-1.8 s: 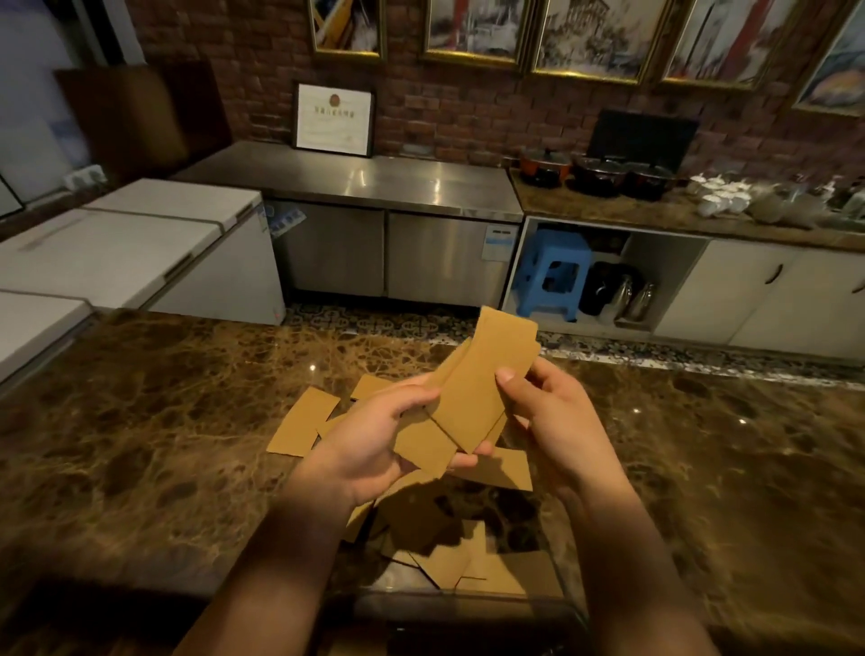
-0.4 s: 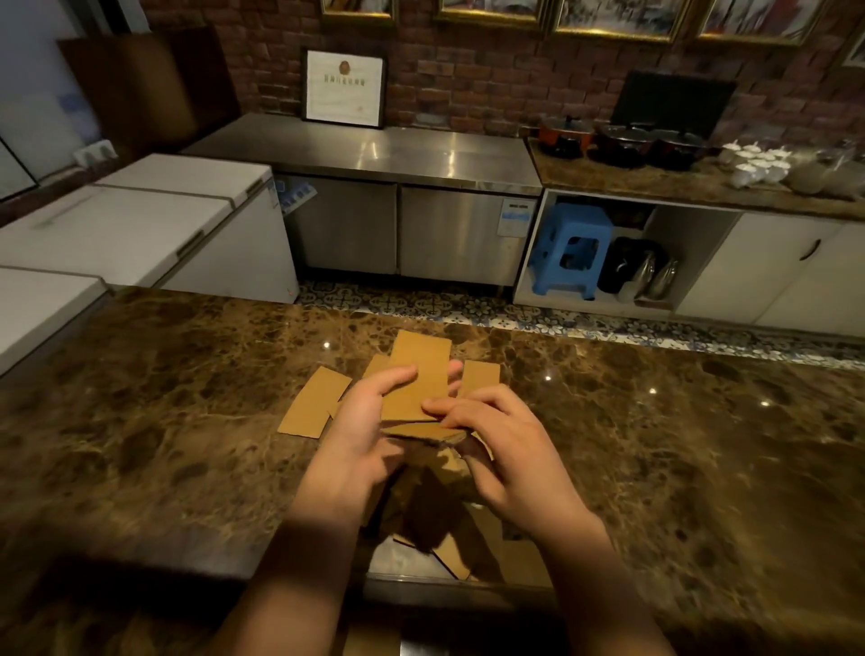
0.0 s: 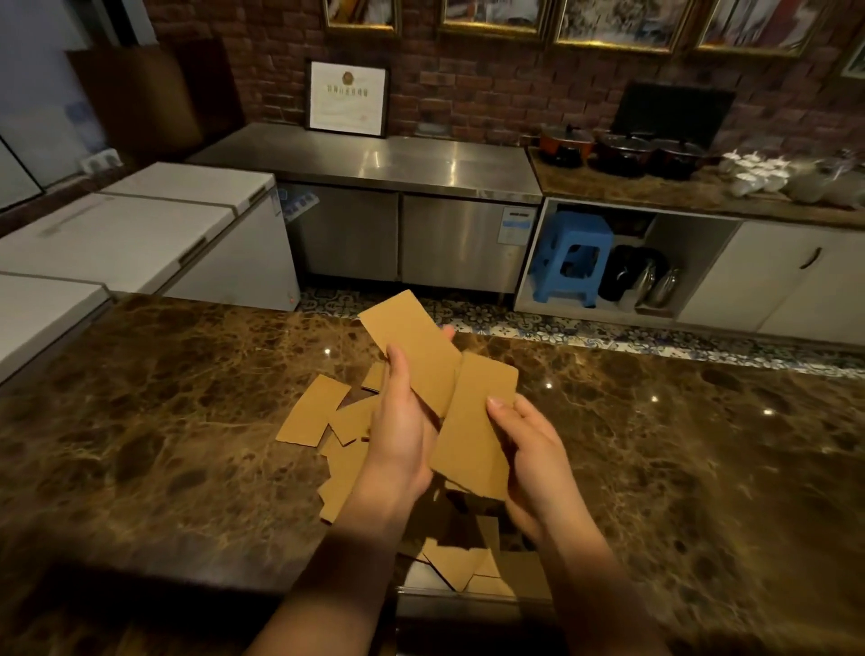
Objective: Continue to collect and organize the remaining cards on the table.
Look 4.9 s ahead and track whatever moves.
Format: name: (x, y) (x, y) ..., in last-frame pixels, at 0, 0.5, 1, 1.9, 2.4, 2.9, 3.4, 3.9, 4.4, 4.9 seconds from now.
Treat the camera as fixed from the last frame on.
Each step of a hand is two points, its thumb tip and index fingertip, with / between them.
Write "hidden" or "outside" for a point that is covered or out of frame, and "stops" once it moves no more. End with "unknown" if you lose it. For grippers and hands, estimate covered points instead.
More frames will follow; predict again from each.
stack of brown cardboard cards: (443, 395) (491, 422) (461, 418) (442, 414) (468, 425) (461, 418) (457, 409) (449, 429) (422, 402) (446, 431)
left hand: (394, 344)/(439, 333) (445, 376)/(472, 391) (457, 404)/(467, 387) (435, 399)/(459, 383) (455, 393)/(469, 387) (451, 405)/(442, 380) (428, 370)/(436, 376) (432, 381)/(443, 385) (421, 396)/(416, 348) (429, 374)/(456, 382)
right hand: (489, 396)/(476, 382) (540, 385)/(536, 373) (546, 391)/(533, 380) (510, 450)/(487, 437) (502, 408)/(500, 382) (518, 404)/(515, 389) (500, 419)/(517, 398) (462, 453)/(486, 453) (526, 399)/(548, 372) (485, 441)/(502, 437)

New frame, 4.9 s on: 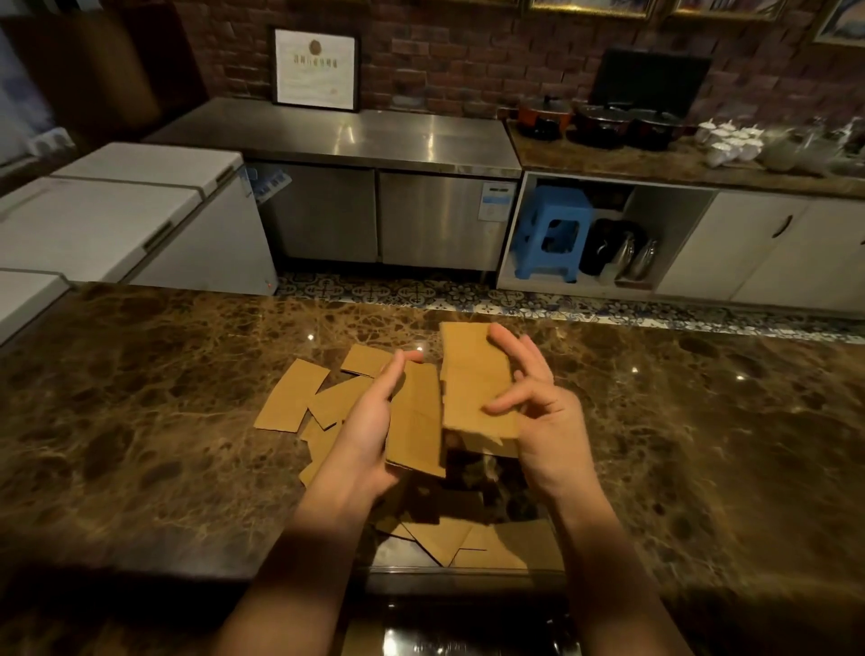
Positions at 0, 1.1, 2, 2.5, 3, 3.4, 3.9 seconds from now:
stack of brown cardboard cards: (426, 410) (375, 386) (404, 374) (408, 391) (416, 386) (411, 381) (425, 396)
small bunch of brown cardboard cards: hidden (481, 406) (480, 349) (481, 366) hidden hidden hidden
left hand: (406, 353)/(436, 360) (368, 342)/(372, 322) (433, 344)/(415, 300) (414, 352)/(416, 306) (386, 319)/(427, 325) (413, 342)/(412, 300) (454, 398)/(443, 329)
right hand: (466, 417)/(481, 412) (471, 402)/(485, 411) (471, 337)/(464, 321) (461, 356)/(450, 348) (447, 376)/(426, 379) (437, 400)/(440, 373) (492, 337)/(500, 322)

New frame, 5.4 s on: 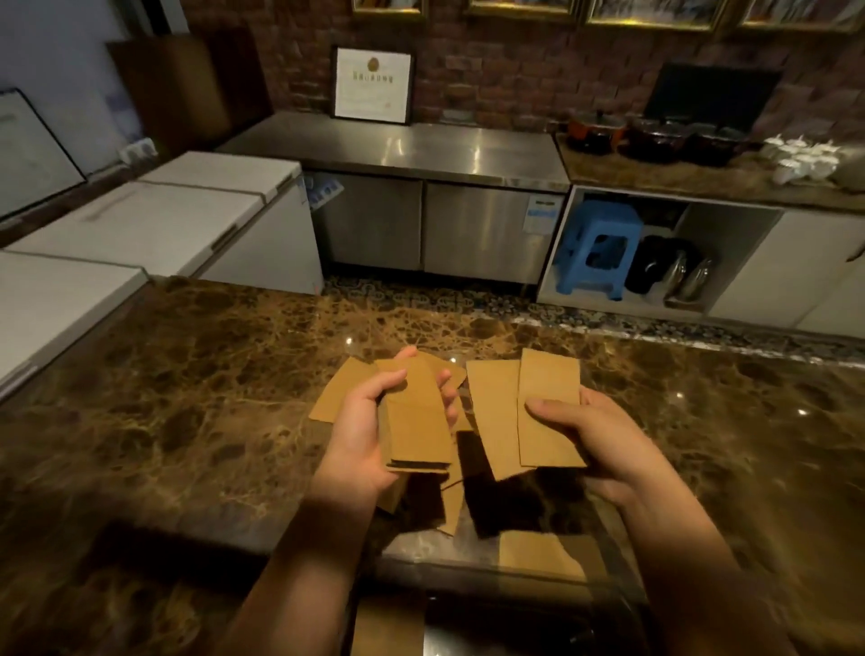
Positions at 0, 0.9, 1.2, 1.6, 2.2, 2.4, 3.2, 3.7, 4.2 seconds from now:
stack of brown cardboard cards: (414, 415) (441, 416) (424, 379) (430, 379) (441, 431) (451, 428) (445, 428) (485, 462) (449, 425)
few brown cardboard cards: (527, 411) (511, 438) (551, 409) (529, 412) (571, 367) (558, 402) (531, 424) (540, 352) (510, 400)
left hand: (416, 372)/(424, 347) (467, 395)/(471, 346) (436, 354)/(415, 307) (453, 365)/(422, 307) (458, 362)/(505, 391) (466, 402)/(496, 365) (442, 339)/(482, 365) (501, 443)/(538, 406) (440, 348)/(478, 362)
right hand: (522, 407)/(514, 391) (479, 455)/(469, 410) (531, 402)/(529, 379) (507, 405)/(507, 381) (540, 364)/(556, 352) (519, 398)/(543, 390) (521, 429)/(494, 405) (541, 337)/(524, 330) (509, 378)/(498, 357)

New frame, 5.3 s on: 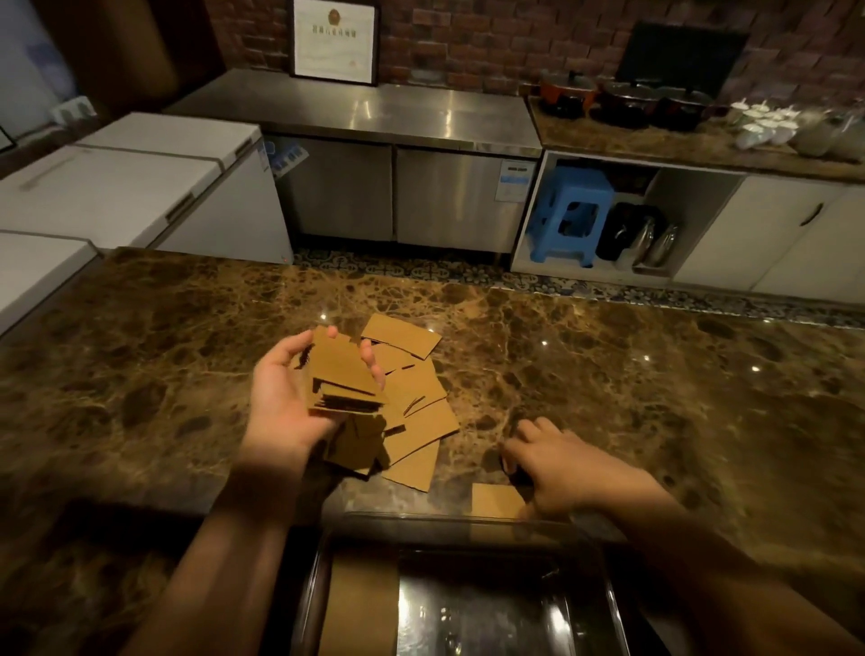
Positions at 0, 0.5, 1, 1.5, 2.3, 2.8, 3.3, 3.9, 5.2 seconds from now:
stack of brown cardboard cards: (342, 373) (295, 384) (310, 378) (360, 365) (410, 371) (402, 368) (420, 378) (405, 370) (420, 364)
handful of brown cardboard cards: (511, 506) (401, 403) (421, 365) (534, 351) (500, 335) (502, 338) (474, 348) (485, 349) hidden
left hand: (322, 330)/(341, 326) (229, 332)/(289, 316) (258, 328)/(306, 310) (321, 306)/(365, 294) (408, 365)/(404, 304) (409, 367)/(396, 295) (403, 333)/(439, 334) (393, 338)/(403, 293) (409, 338)/(404, 288)
right hand: (514, 527)/(509, 468) (368, 383)/(391, 375) (420, 374)/(424, 362) (532, 351)/(521, 337) (492, 327)/(482, 318) (505, 331)/(497, 320) (462, 345)/(458, 330) (485, 342)/(475, 328) (478, 371)/(453, 332)

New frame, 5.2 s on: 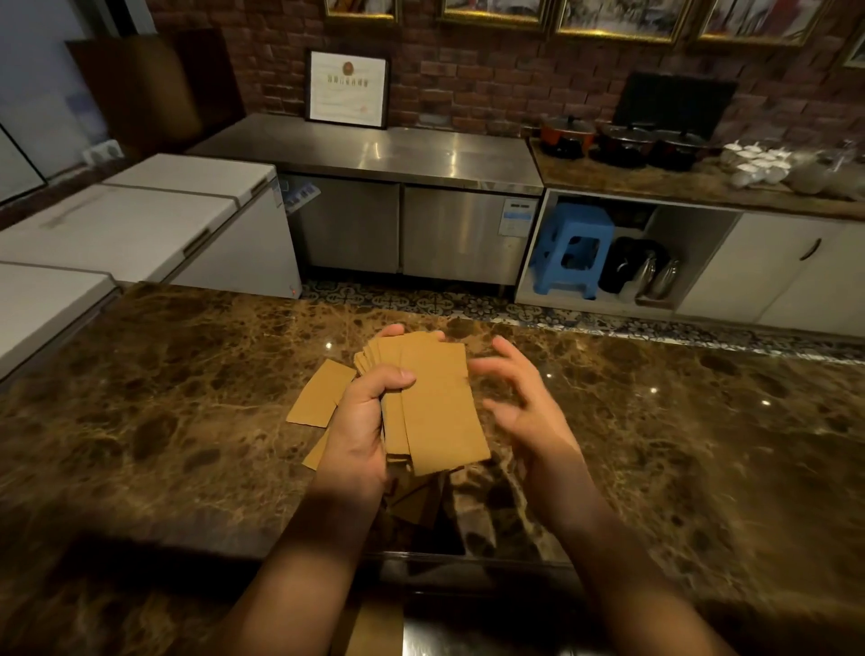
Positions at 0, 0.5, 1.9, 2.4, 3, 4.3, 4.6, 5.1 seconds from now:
stack of brown cardboard cards: (426, 402) (424, 393) (490, 389) (576, 432) (570, 449) (576, 456) (566, 453) (571, 347)
left hand: (415, 377)/(411, 329) (415, 359)/(412, 322) (509, 369)/(494, 318) (578, 379)/(570, 401) (554, 404)/(559, 387) (548, 409)/(559, 411) (554, 405)/(563, 413) (586, 353)/(575, 283)
right hand: (482, 411)/(458, 373) (509, 364)/(499, 347) (517, 385)/(495, 383) (571, 450)/(591, 424) (608, 433)/(624, 406) (582, 448)/(592, 415) (564, 461)/(573, 440) (586, 367)/(575, 329)

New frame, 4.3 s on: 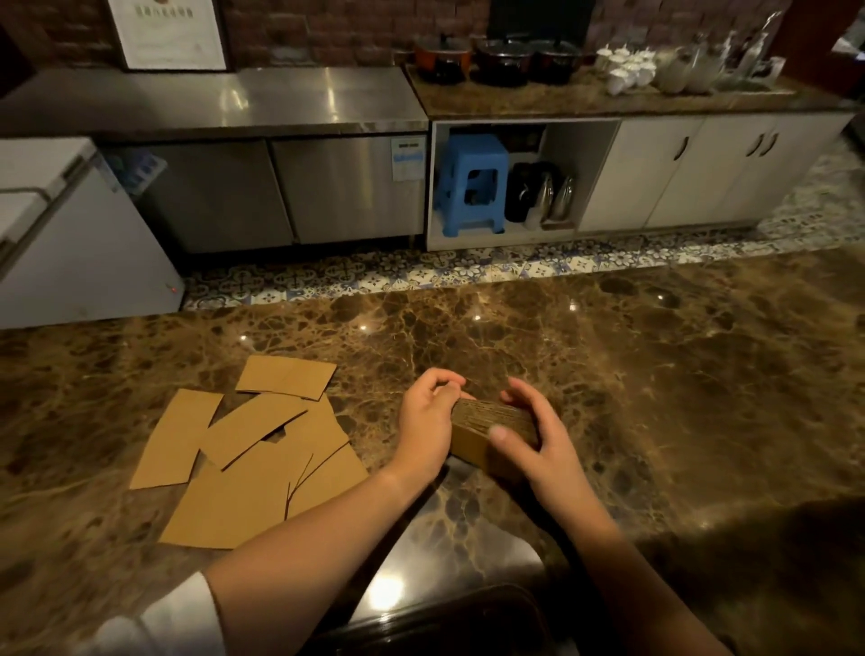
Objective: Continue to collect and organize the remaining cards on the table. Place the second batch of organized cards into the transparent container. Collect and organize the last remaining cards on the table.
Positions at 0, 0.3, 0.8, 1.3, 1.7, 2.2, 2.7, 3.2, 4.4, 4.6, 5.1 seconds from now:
stack of brown cardboard cards: (489, 433) (478, 431) (382, 395) hidden outside outside outside outside outside stops
fanned brown cardboard cards: (270, 471) (270, 471) (270, 471) (270, 471) (270, 471) (270, 471) (270, 471) (270, 471) (287, 447) (279, 438) (232, 397)
left hand: (453, 385)/(464, 386) (457, 380)/(468, 388) (382, 424)/(356, 290) unknown
right hand: (489, 431)/(497, 385) (476, 444)/(483, 415) (397, 435)/(387, 357) unknown

